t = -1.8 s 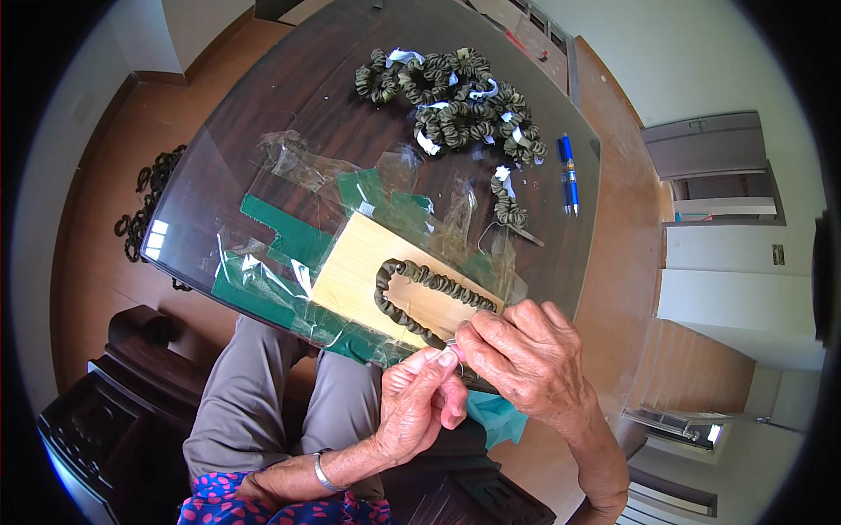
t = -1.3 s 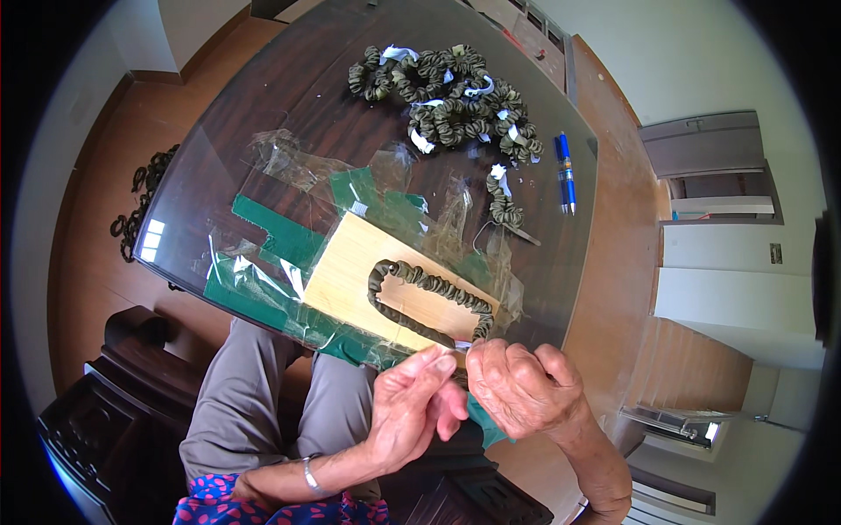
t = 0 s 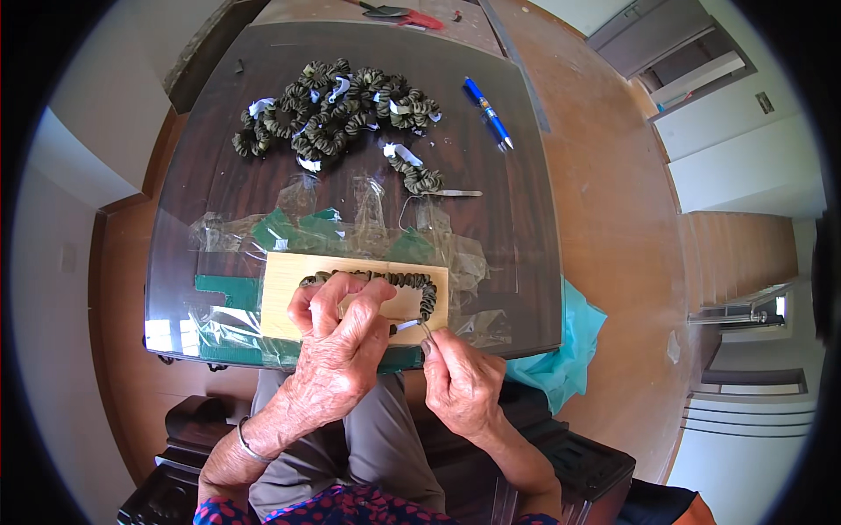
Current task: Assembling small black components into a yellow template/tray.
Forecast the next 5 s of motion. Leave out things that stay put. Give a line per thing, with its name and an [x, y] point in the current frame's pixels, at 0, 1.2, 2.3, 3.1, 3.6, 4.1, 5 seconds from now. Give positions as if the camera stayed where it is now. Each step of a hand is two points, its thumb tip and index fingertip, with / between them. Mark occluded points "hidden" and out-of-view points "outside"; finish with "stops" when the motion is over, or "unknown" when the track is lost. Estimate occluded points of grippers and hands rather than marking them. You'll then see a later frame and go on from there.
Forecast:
metal tweezers: [427, 333] [428, 364] [430, 370] [445, 341] [460, 387] [402, 381] [394, 397]
dark olive fabric scrunchie: [374, 299] [380, 309] [379, 322] [382, 330] [378, 337] [376, 341] [373, 359]
left hand: [375, 348]/[375, 328] [378, 351]/[383, 337] [363, 375]/[380, 352] [365, 377]/[378, 364] [363, 380]/[368, 368] [342, 382]/[358, 366] [349, 397]/[360, 383]
right hand: [428, 345]/[433, 334] [427, 374]/[433, 360] [440, 380]/[436, 371] [438, 351]/[455, 361] [466, 397]/[462, 384] [417, 395]/[420, 383] [413, 406]/[409, 395]

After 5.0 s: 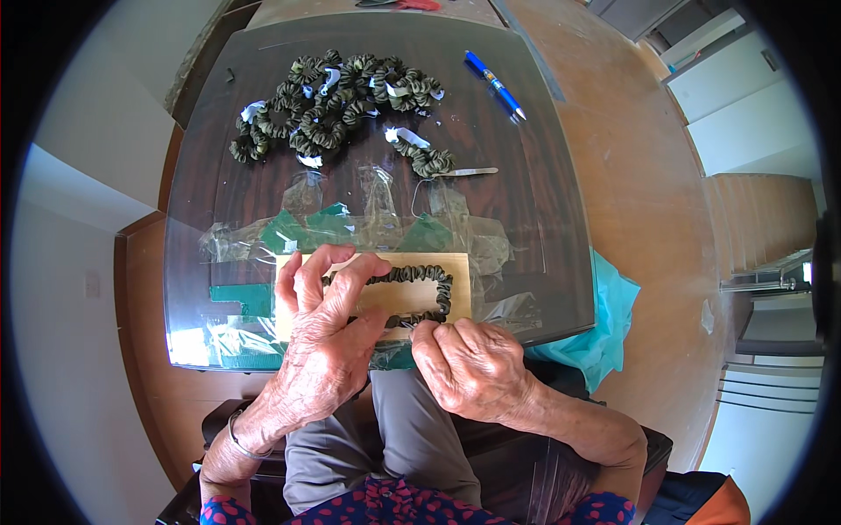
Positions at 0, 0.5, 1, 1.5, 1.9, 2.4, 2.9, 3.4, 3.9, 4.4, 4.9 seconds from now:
metal tweezers: [411, 333] [413, 342] [405, 343] [406, 341] [407, 341] [407, 344] [399, 339] [393, 345] [387, 348] [410, 353] [398, 349]
left hand: [367, 339]/[376, 321] [363, 345]/[378, 325] [374, 354]/[376, 337] [368, 352]/[381, 330] [381, 356]/[379, 334] [382, 360]/[387, 335] [371, 353]/[377, 331] [361, 352]/[365, 322] [361, 349]/[375, 333] [361, 355]/[367, 335] [357, 358]/[371, 342]
right hand: [432, 343]/[426, 330] [431, 352]/[432, 335] [429, 351]/[429, 339] [427, 352]/[430, 351] [418, 355]/[427, 347] [427, 350]/[430, 343] [422, 351]/[419, 342] [414, 359]/[409, 350] [412, 351]/[408, 350] [425, 367]/[430, 350] [415, 357]/[415, 355]

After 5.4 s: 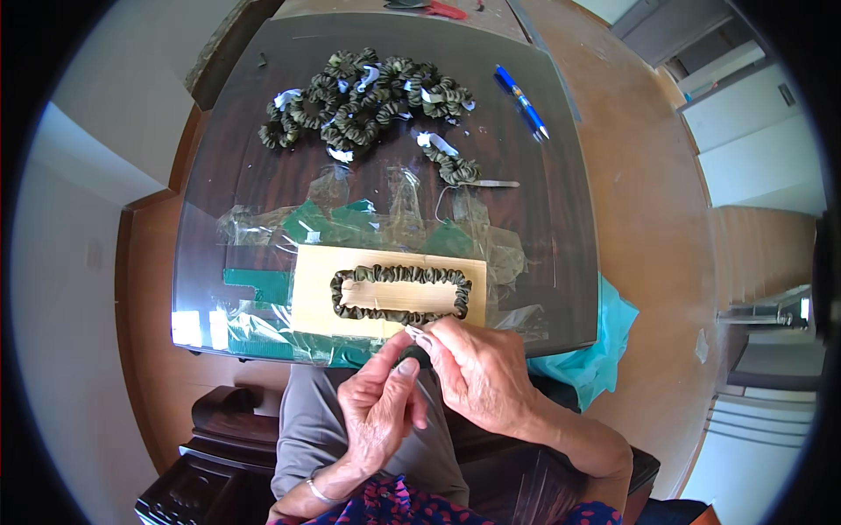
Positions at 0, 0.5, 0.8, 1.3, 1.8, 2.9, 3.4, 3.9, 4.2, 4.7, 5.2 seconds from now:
metal tweezers: [419, 336] [449, 350] [457, 346] [434, 321] [427, 328] [448, 328] [441, 332] [440, 327] [438, 332] [442, 332] [438, 325]
left hand: [407, 364]/[408, 333] [413, 335]/[434, 321] [421, 329]/[434, 330] [433, 333]/[437, 331] [435, 333]/[440, 336] [441, 337]/[450, 328] [441, 331]/[451, 339] [443, 336]/[444, 350] [444, 341]/[446, 349] [439, 336]/[452, 339] [438, 333]/[451, 326]
right hand: [434, 343]/[434, 342] [465, 343]/[467, 325] [470, 335]/[463, 311] [468, 326]/[445, 308] [464, 335]/[437, 315] [475, 327]/[460, 318] [473, 326]/[454, 317] [472, 329]/[449, 317] [473, 336]/[448, 314] [477, 331]/[454, 325] [471, 330]/[452, 316]

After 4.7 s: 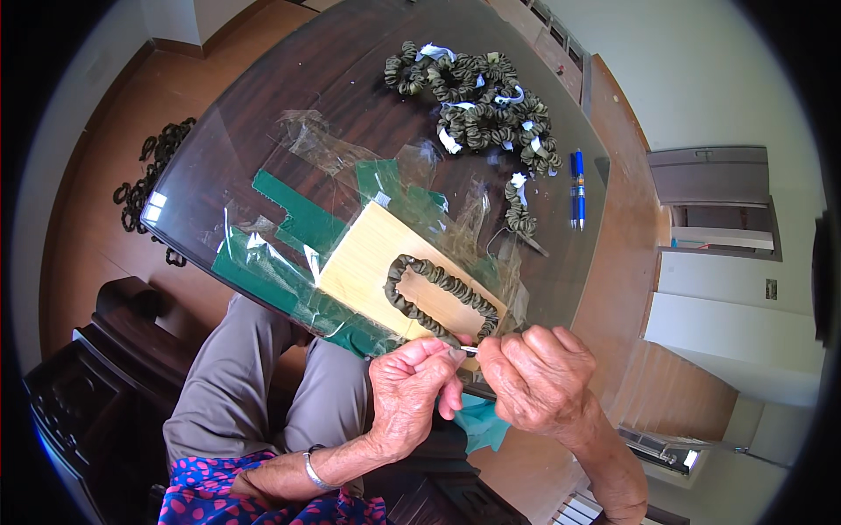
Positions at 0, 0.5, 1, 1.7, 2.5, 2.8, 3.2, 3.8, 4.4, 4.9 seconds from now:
metal tweezers: [469, 350] [465, 342] [452, 332] [404, 419] [393, 421] [386, 429] [373, 429] [381, 441] [371, 438] [380, 445]
dark olive fabric scrunchie: [442, 299] [440, 296] [439, 293] [404, 364] [399, 384] [398, 391] [395, 391] [397, 404] [392, 405] [387, 402]
left hand: [451, 349]/[461, 357] [451, 346]/[462, 343] [448, 351]/[455, 344] [357, 398]/[388, 382] [352, 419]/[367, 400] [351, 425]/[367, 406] [339, 422]/[367, 408] [347, 436]/[359, 420] [332, 425]/[360, 418] [313, 415]/[344, 403]
right hand: [499, 362]/[490, 351] [491, 358]/[488, 341] [477, 352]/[470, 334] [406, 433]/[426, 426] [409, 435]/[419, 429] [403, 438]/[407, 439] [381, 433]/[394, 433] [391, 447]/[409, 447] [388, 447]/[394, 451] [381, 456]/[402, 451]

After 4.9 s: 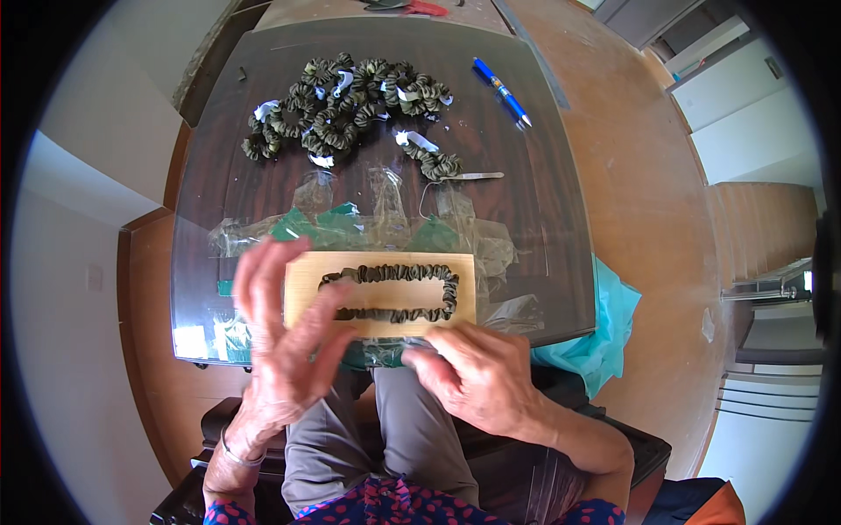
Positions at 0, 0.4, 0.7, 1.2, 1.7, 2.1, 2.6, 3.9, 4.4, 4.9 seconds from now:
metal tweezers: [414, 341] [423, 336] [426, 338] [445, 339] [442, 346] [435, 343] [413, 331] [422, 344] [407, 348] [442, 343]
dark olive fabric scrunchie: [390, 293] [389, 296] [391, 298] [397, 303] [396, 304] [394, 304] [396, 307] stops
left hand: [348, 335]/[346, 296] [335, 328]/[355, 305] [338, 330]/[354, 314] [381, 348]/[393, 328] [373, 349]/[382, 327] [377, 341]/[387, 326] [377, 346]/[390, 325] [419, 347]/[444, 344] [419, 351]/[446, 358] [414, 351]/[442, 340]
right hand: [426, 356]/[431, 335] [432, 334]/[420, 305] [434, 334]/[422, 312] [447, 340]/[437, 314] [449, 339]/[439, 315] [450, 366]/[444, 329] [446, 356]/[430, 326] [452, 365]/[430, 333] [434, 361]/[412, 340] [459, 337]/[437, 320]

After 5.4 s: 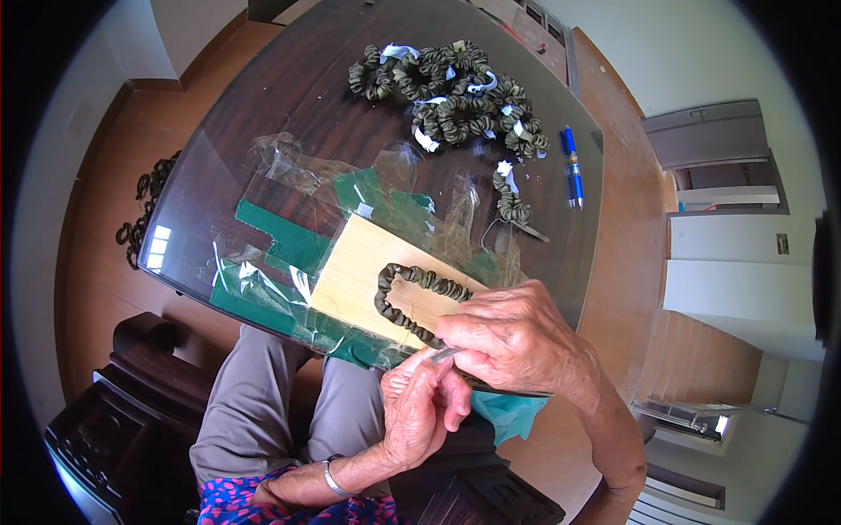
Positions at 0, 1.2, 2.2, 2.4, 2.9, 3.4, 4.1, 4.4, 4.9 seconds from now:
metal tweezers: [445, 354] [466, 379] [450, 359] [456, 358] [464, 353] [456, 349] [444, 344] stops
left hand: [435, 355]/[463, 361] [404, 348]/[423, 332] [407, 347]/[424, 332] [404, 354]/[426, 334] [412, 355]/[438, 337] [412, 350]/[434, 340] stops
right hand: [462, 345]/[449, 331] [461, 378]/[482, 362] [445, 356]/[456, 339] [448, 358]/[457, 340] [450, 347]/[462, 331] [471, 385]/[479, 361] [467, 372]/[469, 350] stops

